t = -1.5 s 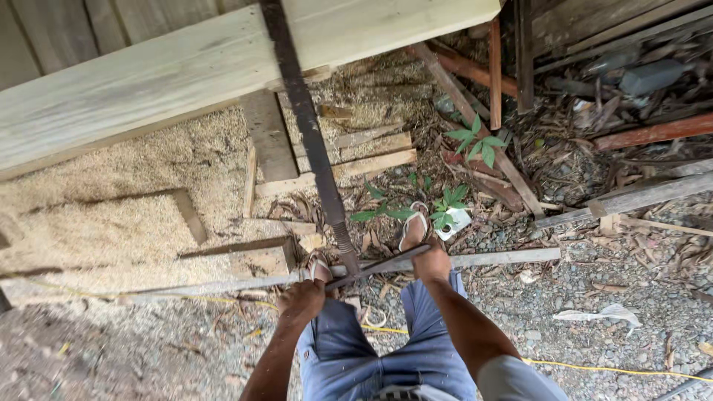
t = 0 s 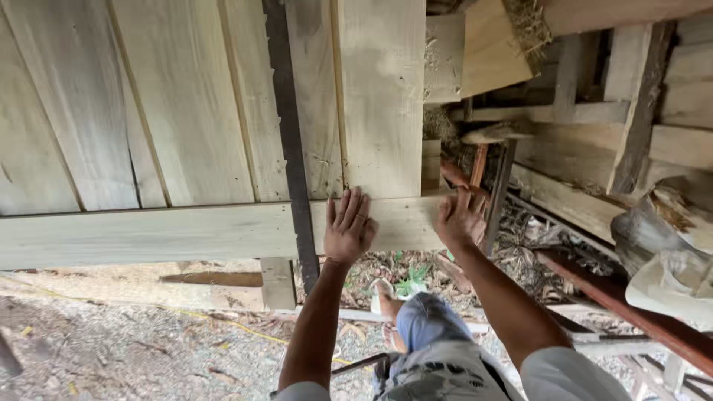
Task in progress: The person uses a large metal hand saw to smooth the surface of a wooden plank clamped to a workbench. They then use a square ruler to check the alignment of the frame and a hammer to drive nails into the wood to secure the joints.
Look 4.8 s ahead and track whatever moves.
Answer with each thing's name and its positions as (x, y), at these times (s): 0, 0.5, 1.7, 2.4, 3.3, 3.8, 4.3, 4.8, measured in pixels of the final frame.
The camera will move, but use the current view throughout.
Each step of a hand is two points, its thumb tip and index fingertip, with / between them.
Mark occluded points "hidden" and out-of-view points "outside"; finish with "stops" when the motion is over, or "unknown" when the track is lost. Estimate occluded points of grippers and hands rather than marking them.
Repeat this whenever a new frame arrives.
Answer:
left hand: (370, 220)/(367, 196) (369, 215)/(366, 190) (365, 212)/(357, 186) (361, 216)/(354, 189) (166, 362)/(136, 364) outside outside outside
right hand: (447, 200)/(461, 187) (446, 200)/(459, 186) (452, 178)/(467, 166) (454, 173)/(470, 163) (398, 154)/(418, 138) (316, 247)/(331, 220) (219, 323)/(233, 311) (178, 323)/(189, 314)

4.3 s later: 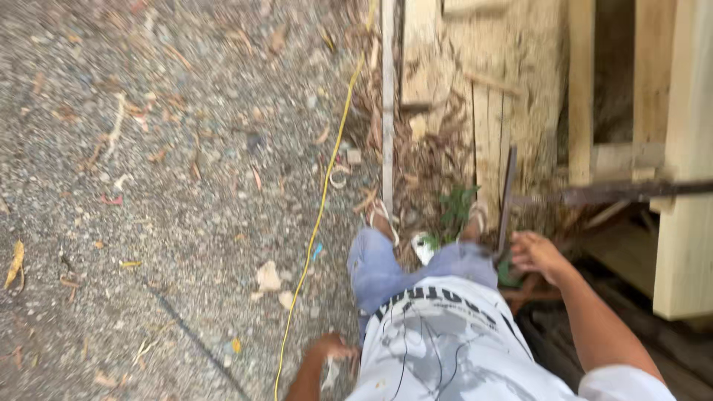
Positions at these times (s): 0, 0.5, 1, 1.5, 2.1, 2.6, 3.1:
left hand: (350, 324)/(332, 309) (308, 274)/(306, 266) (308, 228)/(305, 229) (237, 142)/(253, 157) outside outside outside
right hand: (515, 233)/(513, 236) (474, 161)/(471, 164) (437, 147)/(438, 163) (417, 61)/(413, 67) (410, 13)/(401, 24) (500, 31)/(491, 31) (474, 55)/(462, 55)

